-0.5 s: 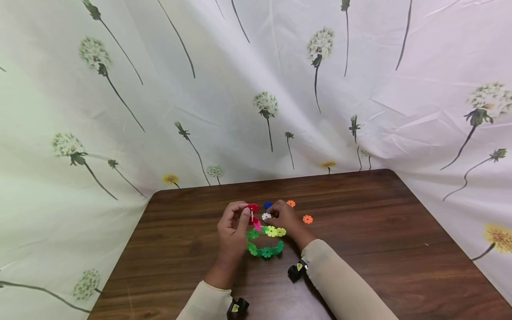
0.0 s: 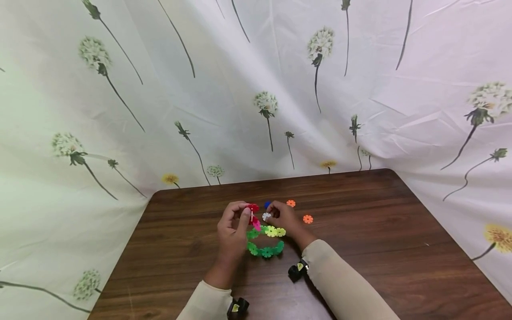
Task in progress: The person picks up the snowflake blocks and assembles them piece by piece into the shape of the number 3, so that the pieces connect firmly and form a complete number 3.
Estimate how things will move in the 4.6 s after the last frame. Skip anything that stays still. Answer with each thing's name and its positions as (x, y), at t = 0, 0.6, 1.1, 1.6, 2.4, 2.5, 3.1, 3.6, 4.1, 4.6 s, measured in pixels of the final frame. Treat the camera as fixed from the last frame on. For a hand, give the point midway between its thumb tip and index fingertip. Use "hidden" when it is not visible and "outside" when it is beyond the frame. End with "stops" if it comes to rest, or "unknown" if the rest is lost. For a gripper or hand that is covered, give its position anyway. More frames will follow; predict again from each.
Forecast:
white snowflake block: (266, 216) (270, 210) (274, 204) (276, 206) (272, 202) (271, 202) (267, 202) (266, 205) stops
right hand: (256, 216) (259, 207) (263, 202) (264, 204) (260, 201) (260, 201) (256, 202) (253, 205) (251, 207) (253, 201)

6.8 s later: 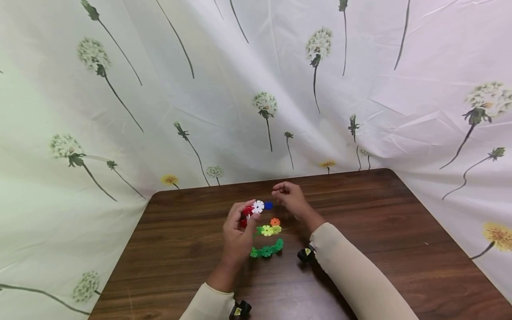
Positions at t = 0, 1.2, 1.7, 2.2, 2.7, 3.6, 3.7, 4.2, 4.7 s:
right hand: (263, 191) (258, 204) (257, 205) (259, 206) (259, 203) stops

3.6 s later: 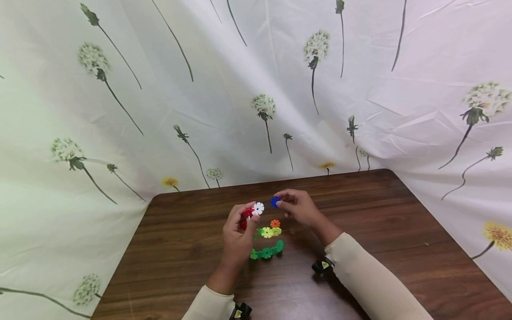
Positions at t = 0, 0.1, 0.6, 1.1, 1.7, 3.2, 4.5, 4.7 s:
blue snowflake block: (275, 202) (275, 203) (273, 202) (269, 204) (267, 205) (264, 207) (268, 203) (268, 203)
right hand: (265, 200) (265, 200) (265, 200) (261, 202) (257, 203) (255, 206) (262, 200) (261, 201)

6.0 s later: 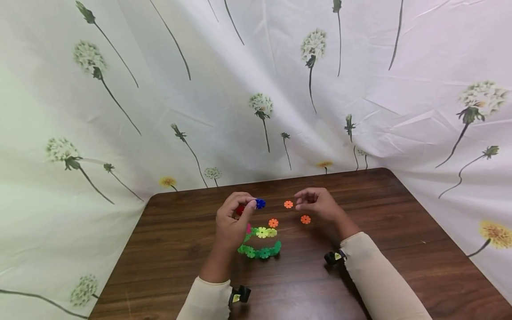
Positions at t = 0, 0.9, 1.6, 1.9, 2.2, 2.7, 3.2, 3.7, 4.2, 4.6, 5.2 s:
orange snowflake block: (306, 220) (306, 220) (305, 218) (303, 220) (298, 214) (290, 206) (281, 202) (276, 206) stops
right hand: (285, 202) (295, 216) (296, 219) (293, 218) (287, 211) (280, 206) (272, 202) (269, 205) (266, 205) stops

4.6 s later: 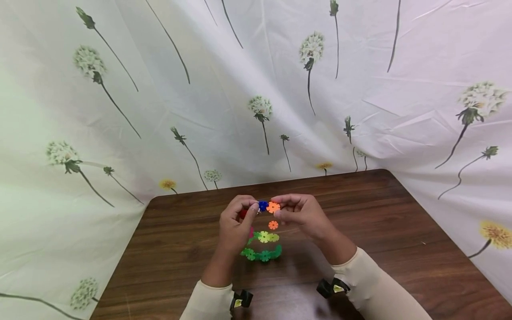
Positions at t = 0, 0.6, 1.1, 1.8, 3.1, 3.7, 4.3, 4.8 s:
left hand: (248, 206) (250, 206) (251, 207) (252, 207) stops
right hand: (263, 207) (262, 207) (263, 208) (263, 210) (264, 200) (266, 197) (271, 204) (267, 213)

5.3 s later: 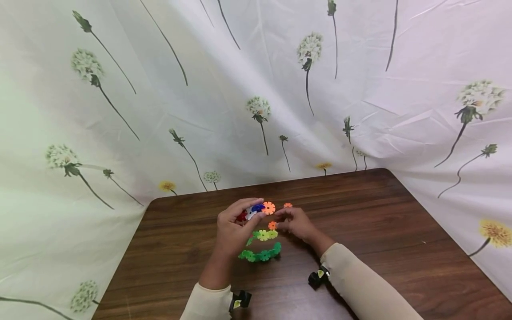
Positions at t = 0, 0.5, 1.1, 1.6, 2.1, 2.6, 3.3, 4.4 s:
orange snowflake block: (272, 226) (273, 226) (274, 226) (277, 220) (275, 212) (275, 205) (274, 207) (269, 205)
right hand: (264, 220) (263, 225) (265, 227) (264, 219) (264, 212) (266, 206) (264, 208) (265, 202)

